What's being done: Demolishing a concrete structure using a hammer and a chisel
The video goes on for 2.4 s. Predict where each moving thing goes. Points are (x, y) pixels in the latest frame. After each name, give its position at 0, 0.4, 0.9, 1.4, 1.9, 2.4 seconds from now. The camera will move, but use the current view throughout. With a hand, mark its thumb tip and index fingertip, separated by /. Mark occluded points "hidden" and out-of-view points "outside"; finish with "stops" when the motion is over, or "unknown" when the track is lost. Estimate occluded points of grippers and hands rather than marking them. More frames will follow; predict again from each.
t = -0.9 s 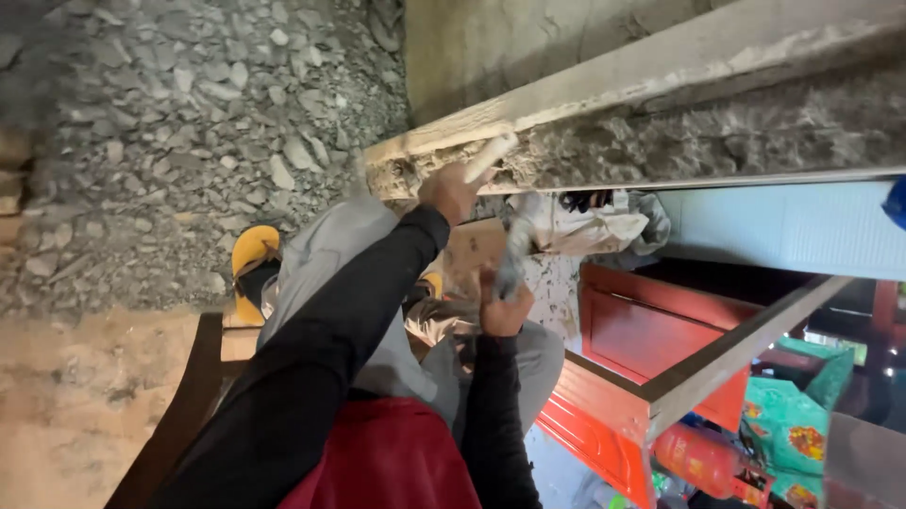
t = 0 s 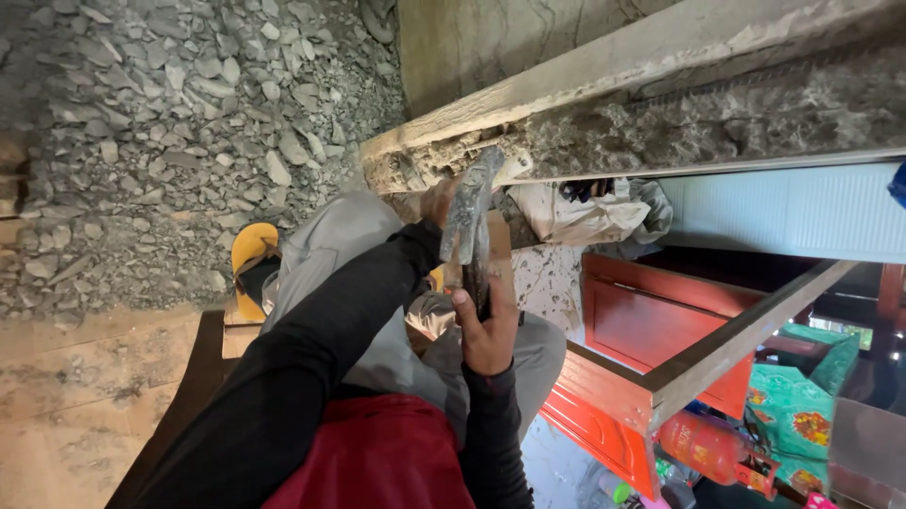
claw hammer with dark handle: (473, 240) (479, 235) (477, 220) (511, 211) (501, 223) (467, 308)
pale chisel: (504, 168) (504, 161) (503, 155) (477, 166) (453, 164) (434, 214)
left hand: (466, 189)/(470, 175) (477, 182)/(478, 165) (461, 169)/(468, 154) (470, 163)/(463, 181) (460, 177)/(437, 174) (414, 225)/(410, 201)
right hand: (458, 289)/(462, 292) (467, 284)/(471, 290) (470, 264)/(475, 270) (497, 251)/(492, 279) (501, 253)/(482, 274) (486, 275)/(483, 286)

